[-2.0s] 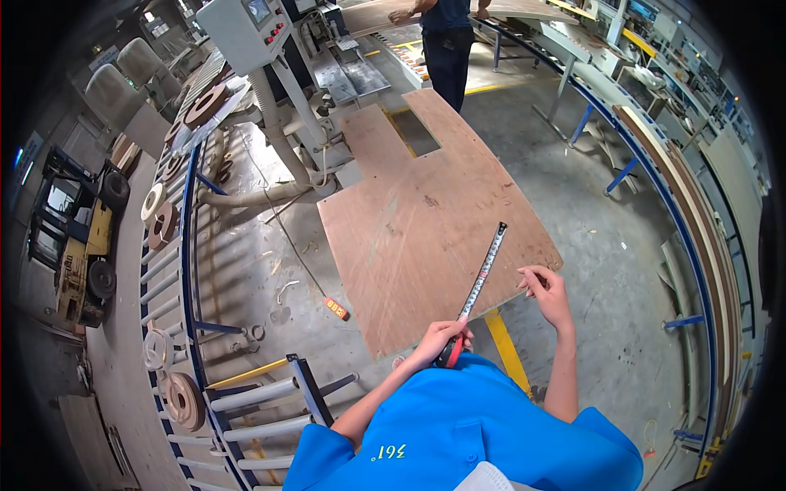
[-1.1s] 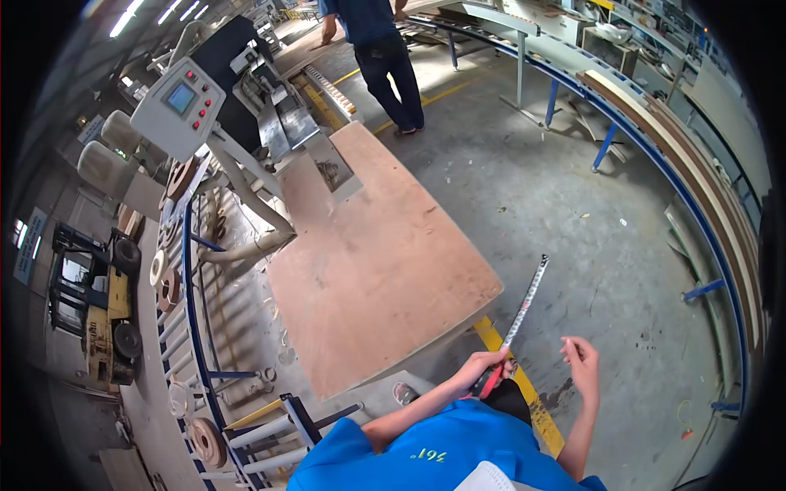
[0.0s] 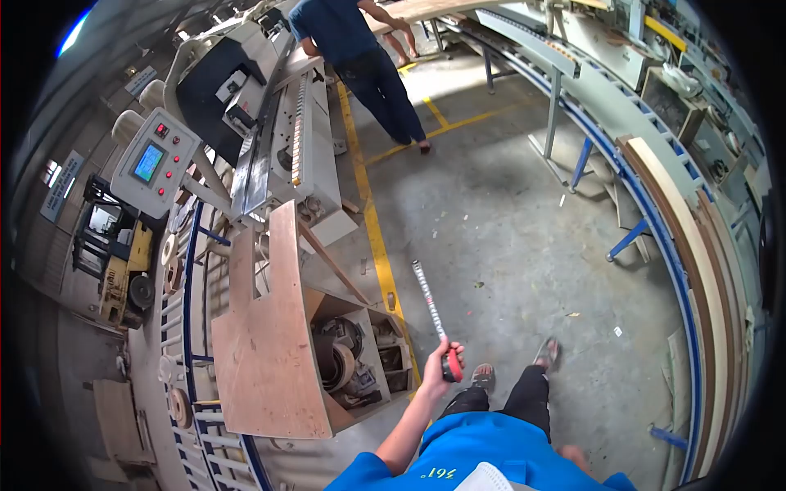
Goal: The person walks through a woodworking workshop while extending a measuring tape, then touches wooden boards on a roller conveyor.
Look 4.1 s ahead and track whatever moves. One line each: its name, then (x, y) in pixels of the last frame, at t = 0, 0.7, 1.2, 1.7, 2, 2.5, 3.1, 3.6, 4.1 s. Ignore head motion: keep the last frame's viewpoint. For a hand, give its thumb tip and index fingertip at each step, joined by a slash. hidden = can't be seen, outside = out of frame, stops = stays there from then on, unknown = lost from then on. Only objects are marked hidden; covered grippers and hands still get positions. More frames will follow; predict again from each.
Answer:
red and black tape measure: (451, 363) (538, 327) (499, 386) (492, 247) (492, 162) (486, 95) (460, 71) (464, 63) (465, 58)
left hand: (446, 338)/(457, 346) (524, 307)/(535, 312) (492, 371)/(501, 374) (484, 233)/(494, 238) (489, 149)/(494, 157) (493, 94)/(494, 103) (468, 68)/(469, 76) (466, 59)/(468, 69) (466, 56)/(469, 63)
right hand: (556, 456)/(556, 454) (617, 346)/(614, 348) (624, 289)/(621, 290) (597, 208)/(595, 211) (547, 133)/(547, 135) (513, 80)/(512, 80) (487, 50)/(487, 50) (469, 41)/(468, 41) (467, 41)/(467, 42)

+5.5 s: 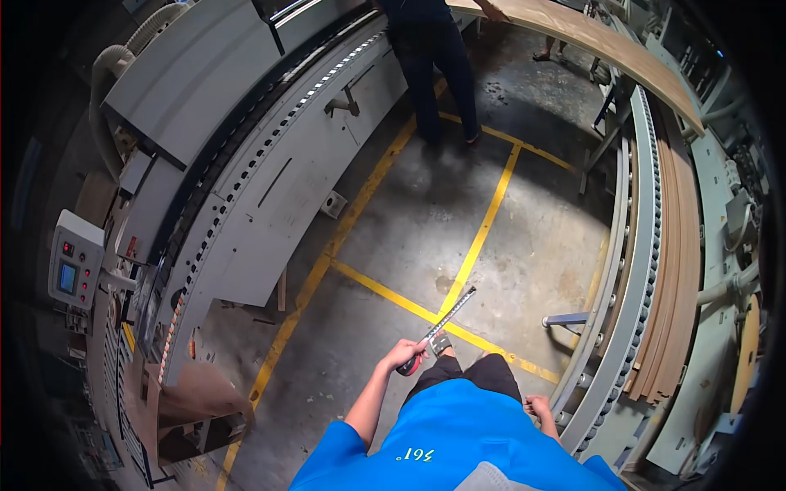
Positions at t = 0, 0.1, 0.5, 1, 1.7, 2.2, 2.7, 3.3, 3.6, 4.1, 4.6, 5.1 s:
red and black tape measure: (410, 362) (408, 364) (382, 406) (411, 359) (396, 360) (402, 359) (405, 368) (401, 370) (404, 365) (400, 362) (390, 372) (397, 368)
left hand: (426, 345)/(425, 359) (422, 345)/(423, 359) (392, 387)/(393, 402) (421, 338)/(423, 353) (412, 345)/(408, 359) (415, 344)/(414, 356) (418, 352)/(418, 366) (414, 352)/(414, 366) (417, 352)/(416, 366) (413, 349)/(412, 361) (400, 359)/(401, 373) (411, 355)/(409, 367)
right hand: (528, 399)/(525, 399) (528, 398)/(525, 398) (532, 373)/(529, 373) (534, 374)/(531, 375) (638, 308)/(656, 295) (631, 327)/(654, 312) unknown

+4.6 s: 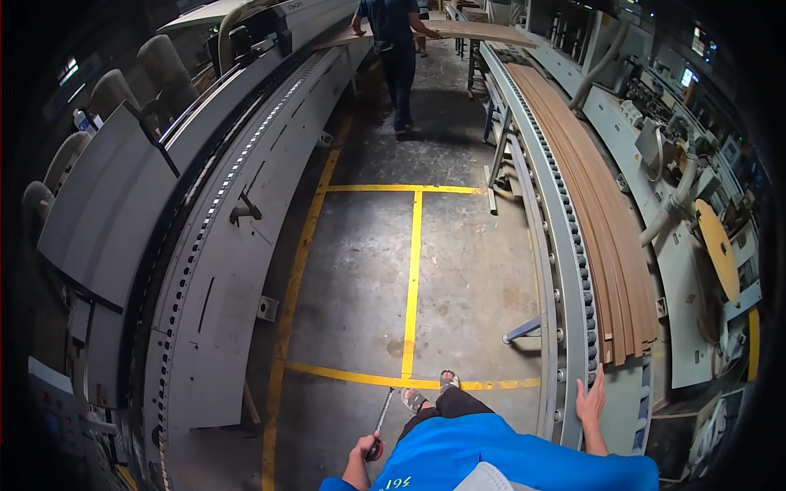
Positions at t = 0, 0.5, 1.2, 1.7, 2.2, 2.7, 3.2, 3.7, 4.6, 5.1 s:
red and black tape measure: (373, 448) (377, 443) (374, 438) (374, 430) (373, 435) (376, 435) (378, 435) (375, 435) (399, 393) (412, 365)
left hand: (378, 434)/(384, 445) (384, 427)/(388, 438) (381, 423)/(385, 435) (382, 415)/(386, 427) (379, 419)/(383, 431) (383, 419)/(385, 432) (385, 418)/(386, 431) (383, 419)/(386, 430) (415, 389)/(406, 401) (415, 358)/(410, 372)

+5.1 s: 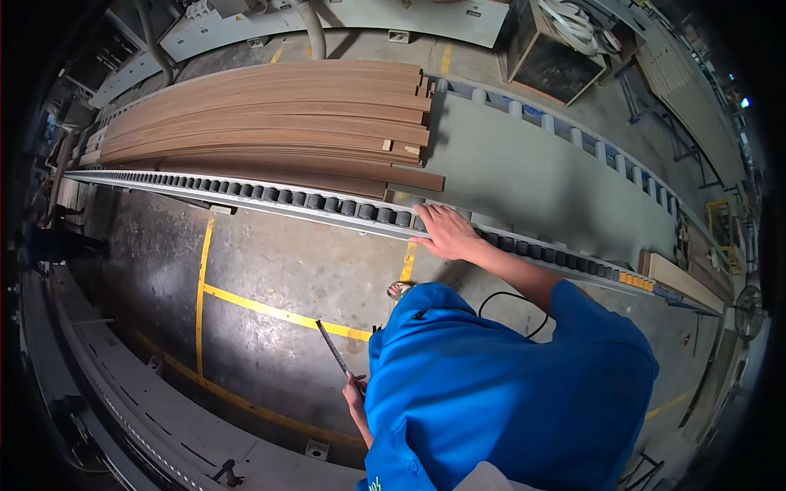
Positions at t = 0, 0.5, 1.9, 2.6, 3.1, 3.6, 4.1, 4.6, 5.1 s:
red and black tape measure: (359, 389) (384, 423) (390, 406) (272, 369) (217, 341) (172, 307) (132, 298) (117, 280) (105, 263)
left hand: (351, 387)/(366, 391) (364, 416)/(380, 419) (374, 398)/(386, 398) (258, 360)/(271, 361) (209, 335)/(218, 336) (166, 301)/(173, 302) (128, 295)/(133, 293) (114, 277)/(117, 277) (105, 258)/(107, 258)
right hand: (415, 241)/(421, 209) (407, 150)/(418, 124) (381, 137)/(389, 133) (178, 203)/(176, 174) (128, 191)/(122, 173) (104, 187)/(97, 183) (90, 186)/(84, 182) (80, 182)/(76, 177) (75, 180)/(71, 176)

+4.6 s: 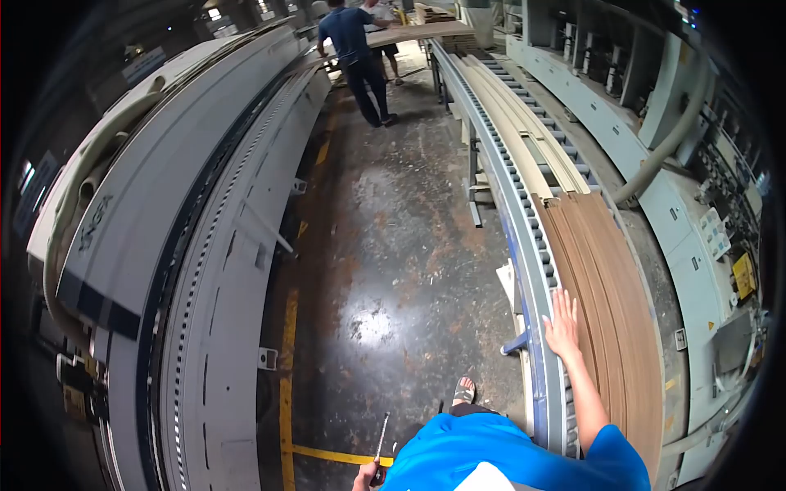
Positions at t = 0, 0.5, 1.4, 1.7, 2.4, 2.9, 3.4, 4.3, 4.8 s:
red and black tape measure: (376, 474) (383, 393) (366, 235) (379, 201) (369, 147) (375, 141) (380, 132) (383, 131) (385, 116)
left hand: (375, 452)/(379, 459) (391, 380)/(393, 392) (371, 223)/(372, 233) (382, 192)/(384, 203) (369, 142)/(373, 148) (376, 137)/(377, 142) (382, 129)/(385, 133) (384, 128)/(387, 133) (384, 114)/(389, 117)
right hand: (550, 315)/(559, 288) (520, 210)/(523, 187) (471, 113)/(478, 101) unknown

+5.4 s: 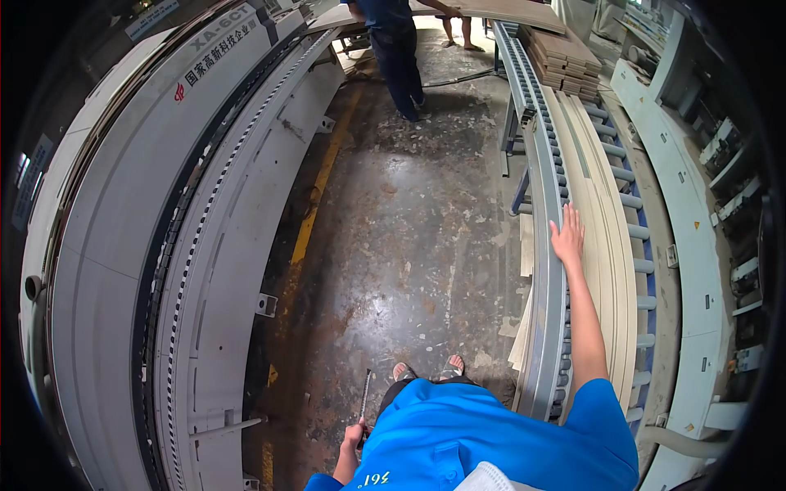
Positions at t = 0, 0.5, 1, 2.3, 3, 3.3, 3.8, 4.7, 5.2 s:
red and black tape measure: (361, 436) (361, 421) (361, 422) (361, 433) (364, 441) (366, 438) (322, 386) (291, 325) (284, 273)
left hand: (363, 418)/(369, 430) (362, 411)/(361, 417) (370, 418)/(371, 417) (365, 417)/(370, 429) (362, 425)/(369, 434) (372, 425)/(374, 430) (320, 372)/(326, 381) (292, 309)/(297, 319) (284, 262)/(289, 271)

